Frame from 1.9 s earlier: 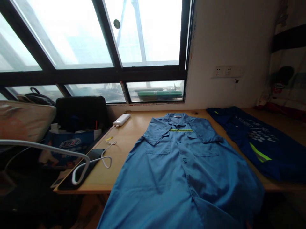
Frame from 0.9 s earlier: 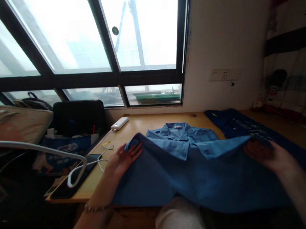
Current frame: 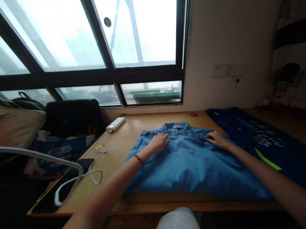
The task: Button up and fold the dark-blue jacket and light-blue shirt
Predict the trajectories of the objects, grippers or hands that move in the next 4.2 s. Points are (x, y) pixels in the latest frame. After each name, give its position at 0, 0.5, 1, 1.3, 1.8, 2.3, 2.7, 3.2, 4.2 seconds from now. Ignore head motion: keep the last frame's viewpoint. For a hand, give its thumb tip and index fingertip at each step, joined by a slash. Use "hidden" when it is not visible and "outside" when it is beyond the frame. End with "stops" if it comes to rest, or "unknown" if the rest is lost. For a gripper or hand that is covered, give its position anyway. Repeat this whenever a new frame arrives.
light-blue work shirt with yellow stripes: (191, 162) (188, 161) (188, 169) (184, 128) (182, 158) (185, 167) (187, 164) (192, 164) (184, 162)
left hand: (170, 142)/(169, 137) (156, 134)/(153, 130) (147, 144)/(148, 142) (142, 110)/(140, 107) (127, 178)/(139, 173) (149, 179)/(146, 185) (152, 163)/(148, 166) (182, 182)/(184, 165) (134, 169)/(127, 173)
right hand: (206, 140)/(207, 140) (205, 132)/(208, 128) (212, 140)/(210, 138) (217, 111)/(216, 109) (238, 175)/(233, 170) (212, 190)/(213, 184) (214, 168)/(219, 170) (202, 185)/(196, 166) unknown

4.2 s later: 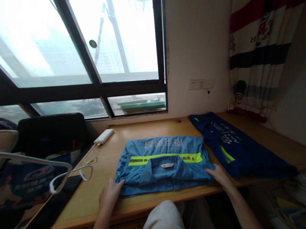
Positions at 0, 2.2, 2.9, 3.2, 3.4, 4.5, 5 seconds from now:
light-blue work shirt with yellow stripes: (165, 165) (236, 142) (225, 140) stops
left hand: (125, 178)/(118, 183) (185, 124)/(185, 125) (124, 211)/(124, 208) (146, 169)/(147, 168) (155, 149)/(156, 150) (156, 147)/(158, 147) (157, 147)/(159, 147)

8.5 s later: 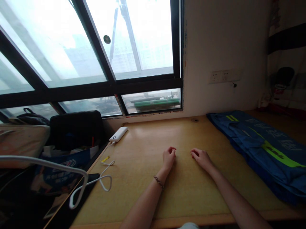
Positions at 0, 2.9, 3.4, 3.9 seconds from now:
light-blue work shirt with yellow stripes: (263, 146) hidden hidden (179, 167)

